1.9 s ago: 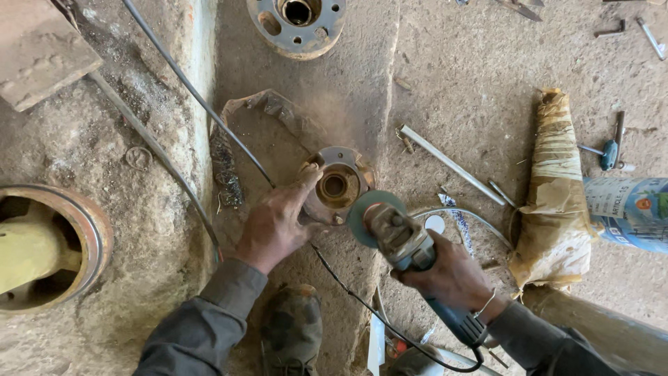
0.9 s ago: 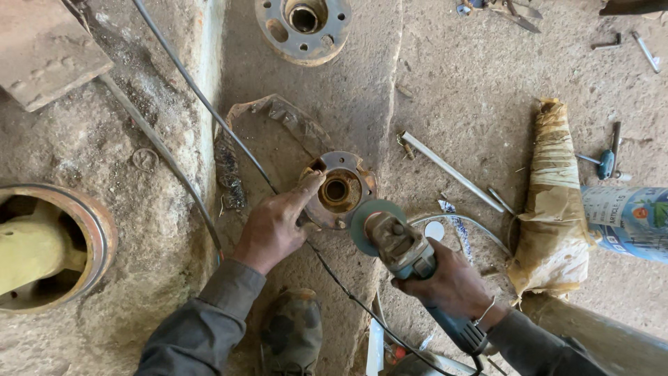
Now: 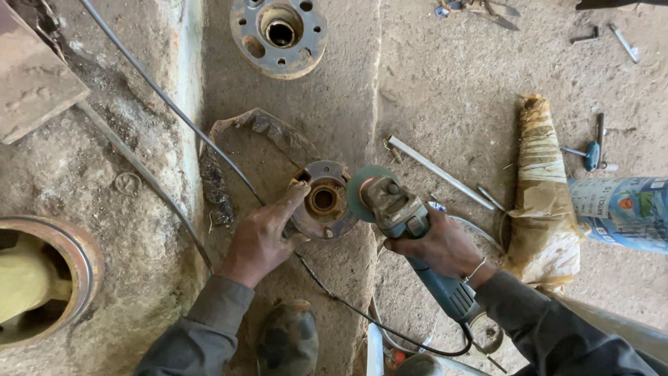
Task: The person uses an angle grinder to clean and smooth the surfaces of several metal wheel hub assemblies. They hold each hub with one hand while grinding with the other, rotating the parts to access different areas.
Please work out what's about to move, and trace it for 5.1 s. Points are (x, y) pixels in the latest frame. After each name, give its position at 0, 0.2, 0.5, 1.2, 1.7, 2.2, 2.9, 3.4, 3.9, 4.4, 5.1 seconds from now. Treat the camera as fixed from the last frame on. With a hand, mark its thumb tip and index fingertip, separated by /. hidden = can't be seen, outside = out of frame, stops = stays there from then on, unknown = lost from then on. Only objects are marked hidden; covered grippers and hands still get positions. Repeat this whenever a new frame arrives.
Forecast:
blue corded angle grinder: (411, 226) (415, 253) (411, 230) (410, 237) (403, 273) (408, 248) (428, 255) (434, 272) (432, 265) (425, 257) (422, 234)
left hand: (301, 241)/(304, 185) (298, 239)/(302, 184) (295, 239)/(301, 186) (301, 242)/(301, 186) (306, 243)/(300, 199) (290, 244)/(301, 196) (337, 250)/(307, 203) (308, 232)/(308, 208) (297, 236)/(298, 182) (307, 241)/(313, 177) (310, 242)/(312, 180)
right hand: (389, 250)/(407, 223) (389, 275)/(405, 245) (391, 252)/(408, 228) (384, 259)/(402, 230) (381, 297)/(398, 257) (382, 271)/(401, 242) (401, 271)/(421, 235) (407, 288)/(427, 254) (405, 283)/(427, 248) (401, 278)/(418, 236) (401, 252)/(419, 224)

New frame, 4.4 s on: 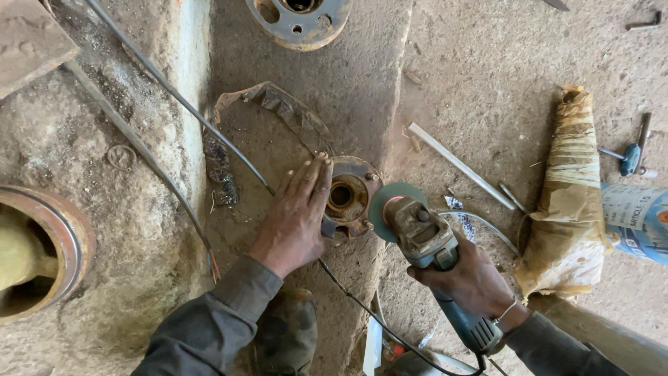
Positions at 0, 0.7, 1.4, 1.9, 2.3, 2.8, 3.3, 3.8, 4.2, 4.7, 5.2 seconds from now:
blue corded angle grinder: (437, 255) (437, 230) (432, 208) (435, 213) (432, 237) (432, 238) (431, 243) (433, 252) (429, 264) (428, 273) (426, 279)
left hand: (314, 227)/(325, 161) (317, 229)/(324, 163) (325, 243)/(321, 164) (320, 233)/(323, 163) (325, 231)/(324, 162) (328, 232)/(326, 159) (332, 235)/(327, 158) (323, 227)/(324, 160) (322, 226)/(325, 159) (326, 230)/(325, 160) (306, 210)/(348, 153)
right hand: (410, 275)/(431, 231) (413, 248)/(435, 219) (408, 228)/(425, 202) (411, 232)/(426, 202) (405, 257)/(424, 224) (404, 258)/(425, 227) (403, 262)/(423, 228) (407, 270)/(431, 236) (404, 284)/(424, 245) (404, 291)/(423, 251) (402, 301)/(420, 257)

